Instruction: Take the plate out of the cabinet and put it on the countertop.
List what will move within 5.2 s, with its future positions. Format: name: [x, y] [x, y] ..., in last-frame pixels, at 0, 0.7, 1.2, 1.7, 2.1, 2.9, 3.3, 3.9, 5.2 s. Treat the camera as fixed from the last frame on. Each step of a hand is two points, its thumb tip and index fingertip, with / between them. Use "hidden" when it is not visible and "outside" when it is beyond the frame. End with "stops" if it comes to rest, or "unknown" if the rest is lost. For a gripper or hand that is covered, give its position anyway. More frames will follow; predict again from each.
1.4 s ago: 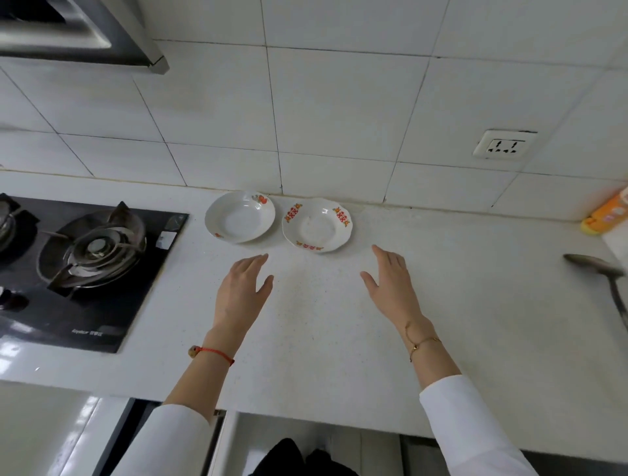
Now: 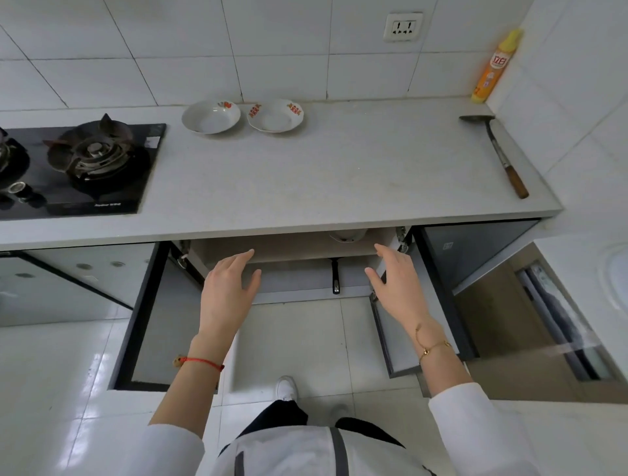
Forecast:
white plate with blue flowers: [347, 235] [347, 235] [347, 235] [347, 235] [347, 235] [345, 227] [343, 235] [331, 259] [316, 272]
left hand: [256, 273]/[250, 252] [310, 268]/[305, 253] [316, 266]/[312, 255] [317, 261]/[313, 251] [320, 247]/[317, 237] [330, 232]/[326, 223] [327, 241]/[326, 232] [315, 270]/[313, 256] [302, 289]/[287, 273]
right hand: [369, 267]/[378, 243] [390, 265]/[395, 249] [364, 264]/[369, 252] [357, 258]/[363, 247] [362, 241]/[367, 233] [360, 232]/[359, 227] [359, 240]/[357, 234] [349, 262]/[348, 250] [338, 281]/[339, 262]

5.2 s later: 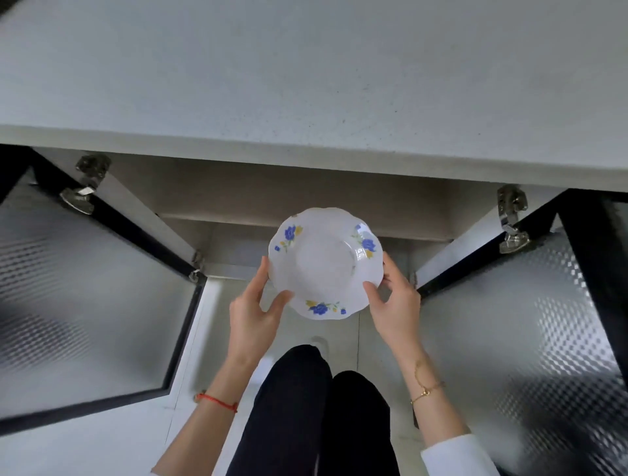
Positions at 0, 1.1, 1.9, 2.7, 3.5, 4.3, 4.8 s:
white plate with blue flowers: [325, 263] hidden hidden outside outside outside outside

